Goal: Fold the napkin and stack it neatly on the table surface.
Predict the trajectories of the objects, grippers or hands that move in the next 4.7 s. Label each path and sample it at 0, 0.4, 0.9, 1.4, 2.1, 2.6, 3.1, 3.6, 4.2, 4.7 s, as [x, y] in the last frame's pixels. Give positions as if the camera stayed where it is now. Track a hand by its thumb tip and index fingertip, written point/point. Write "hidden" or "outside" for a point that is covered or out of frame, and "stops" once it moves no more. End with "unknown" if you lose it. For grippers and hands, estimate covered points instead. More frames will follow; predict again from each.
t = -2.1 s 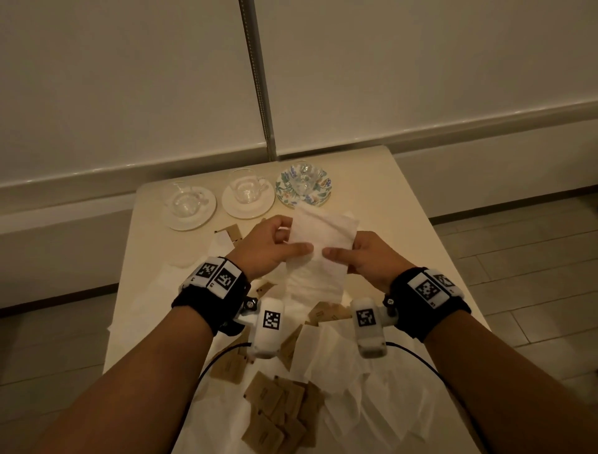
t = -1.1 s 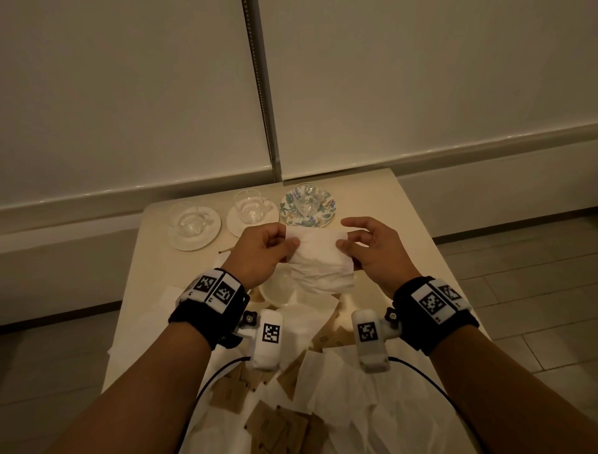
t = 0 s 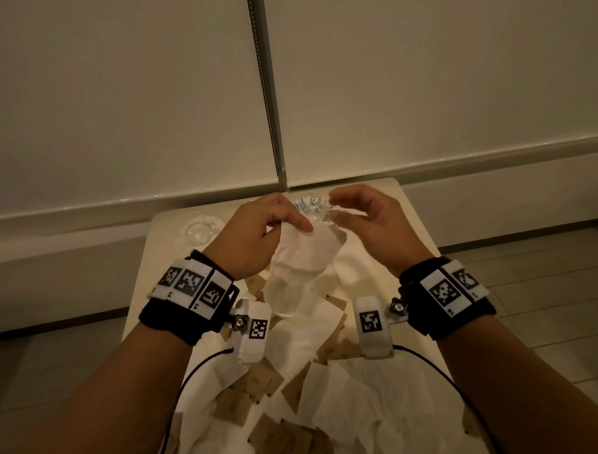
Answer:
white paper napkin: [306, 251] [301, 253] [296, 248] [307, 248] [317, 247] [359, 226] [375, 235] [366, 246] [361, 251] [359, 251]
left hand: [290, 225]/[311, 229] [293, 220]/[307, 213] [297, 202]/[305, 208] [306, 226]/[306, 233] [312, 221]/[304, 234] [342, 216]/[343, 211] [364, 218]/[364, 216] [340, 249]/[340, 252] [338, 256]/[331, 259] [343, 274]/[341, 258]
right hand: [332, 213]/[332, 198] [311, 241]/[312, 231] [304, 231]/[305, 238] [323, 245]/[323, 232] [341, 244]/[338, 248] [374, 224]/[371, 223] [372, 240]/[374, 232] [367, 248]/[373, 242] [364, 255]/[369, 249] [358, 270]/[353, 252]

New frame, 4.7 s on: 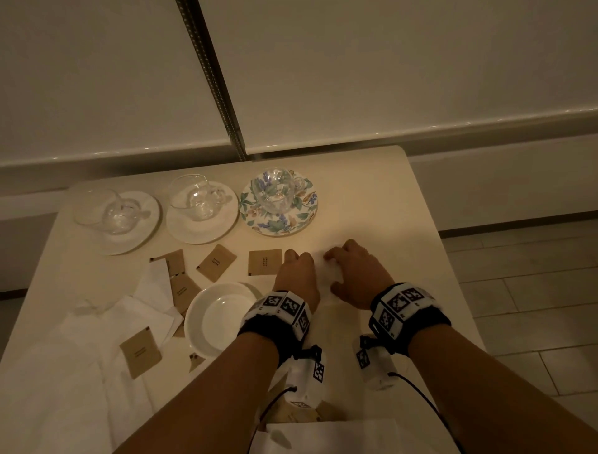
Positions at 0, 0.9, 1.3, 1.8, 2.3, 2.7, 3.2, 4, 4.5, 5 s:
white paper napkin: [324, 273] [305, 331] stops
white paper napkin: [332, 438] [332, 438] outside [322, 382] [284, 344] [269, 358] [269, 370] [267, 378] [261, 371] [267, 378]
left hand: [309, 289]/[309, 263] [332, 400]/[332, 369] outside/[317, 423] [314, 398]/[302, 410] [258, 344]/[259, 344] [239, 358]/[238, 342] [238, 382]/[235, 351] [254, 367]/[256, 368] [227, 343]/[236, 344] [266, 379]/[275, 357]
right hand: [331, 284]/[327, 256] [338, 433]/[339, 392] [336, 438]/[338, 433] [317, 395]/[325, 345] [309, 360]/[331, 326] [302, 374]/[313, 334] [304, 391]/[314, 349] [262, 377]/[264, 371] [301, 369]/[307, 352] [271, 379]/[273, 381]

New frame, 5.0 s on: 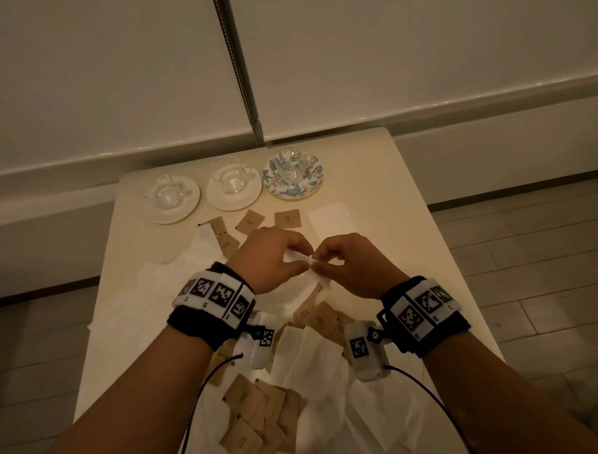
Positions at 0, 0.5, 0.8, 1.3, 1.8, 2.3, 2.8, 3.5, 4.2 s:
white paper napkin: [308, 265] [321, 241] [332, 228] [333, 220] [336, 223] [332, 223] [344, 218] [333, 213] [333, 213]
white paper napkin: [309, 363] [309, 363] [309, 363] [309, 363] [309, 363] [309, 363] [309, 363] [309, 347] [282, 261]
left hand: [309, 261]/[312, 251] [307, 227]/[301, 224] [314, 218]/[308, 221] [307, 218]/[303, 218] [314, 223]/[307, 218] [329, 243]/[321, 218] [334, 235]/[331, 212] [300, 353]/[287, 354] [299, 245]/[296, 248]
right hand: [312, 264]/[313, 265] [335, 242]/[338, 238] [343, 226]/[350, 222] [346, 211]/[349, 204] [347, 211]/[347, 206] [336, 230]/[330, 216] [354, 235]/[356, 225] [304, 335]/[303, 330] [328, 251]/[321, 245]

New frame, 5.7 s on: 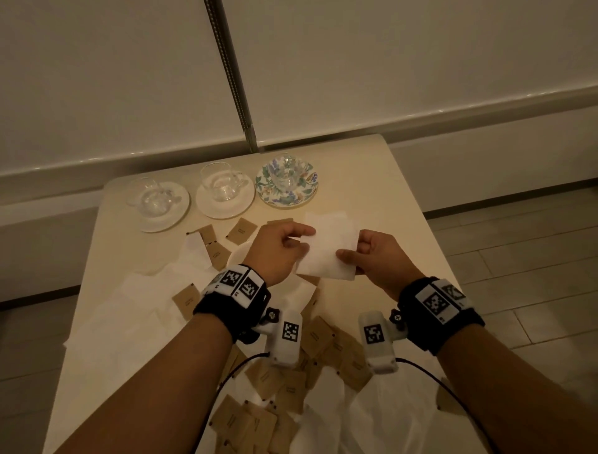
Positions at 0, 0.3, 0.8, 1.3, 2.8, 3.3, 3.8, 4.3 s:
white paper napkin: [327, 249] [337, 244] [338, 243] [333, 230] [329, 218] [333, 218] [340, 238] [340, 238]
white paper napkin: [392, 412] [392, 412] [392, 412] [392, 412] [392, 412] [392, 412] [392, 412] [383, 402]
left hand: [306, 244]/[315, 233] [315, 251]/[320, 237] [318, 254]/[322, 236] [321, 246]/[314, 226] [316, 248]/[317, 227] [316, 249]/[315, 228] [352, 292]/[353, 269] [379, 366]/[374, 340]
right hand: [338, 251]/[340, 242] [351, 250]/[364, 234] [348, 263]/[348, 228] [346, 242]/[343, 221] [329, 248]/[330, 222] [337, 245]/[339, 219] [402, 342]/[395, 322] [385, 350]/[388, 347]

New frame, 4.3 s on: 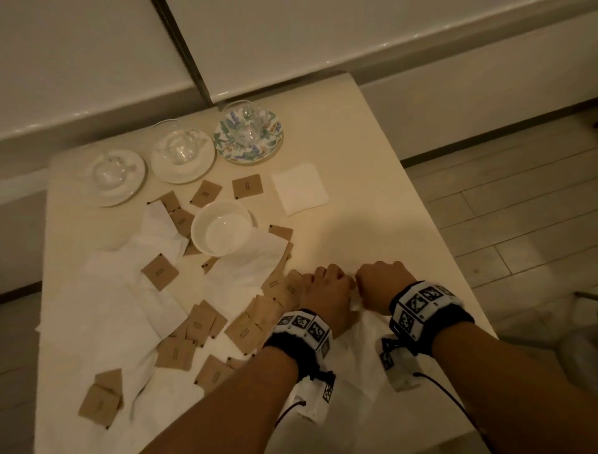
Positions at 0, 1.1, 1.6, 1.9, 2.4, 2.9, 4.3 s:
white paper napkin: [363, 342] [308, 242] [299, 220] [292, 211] [287, 217] [282, 224] [289, 216]
left hand: [355, 309]/[351, 286] [297, 235]/[291, 220] [285, 224]/[274, 199] [273, 216]/[259, 179] [268, 210]/[264, 201] [280, 206]/[279, 204] [277, 191]/[279, 196]
right hand: [361, 293]/[364, 290] [313, 220]/[319, 199] [311, 216]/[310, 205] [311, 217]/[322, 176] [310, 205]/[311, 200] [289, 214]/[291, 209] [293, 192]/[293, 197]

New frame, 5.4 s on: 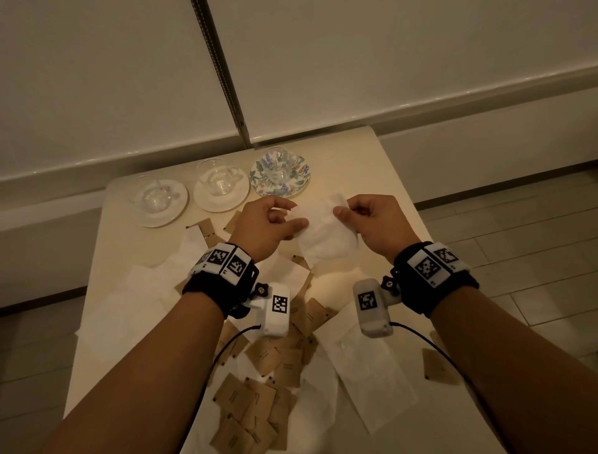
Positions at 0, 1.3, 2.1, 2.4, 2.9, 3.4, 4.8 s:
white paper napkin: [325, 229] [316, 240] [305, 240] [309, 244] [302, 243] [303, 234] [317, 251]
left hand: [304, 222]/[296, 208] [312, 231]/[307, 205] [293, 217]/[293, 216] [299, 218]/[300, 213] [299, 213]/[303, 212] [287, 207]/[289, 207] [314, 230]/[312, 230]
right hand: [337, 208]/[337, 215] [317, 233]/[321, 235] [315, 224]/[317, 219] [305, 225]/[306, 221] [303, 215]/[307, 215] [316, 224]/[319, 223] [303, 244]/[301, 201]

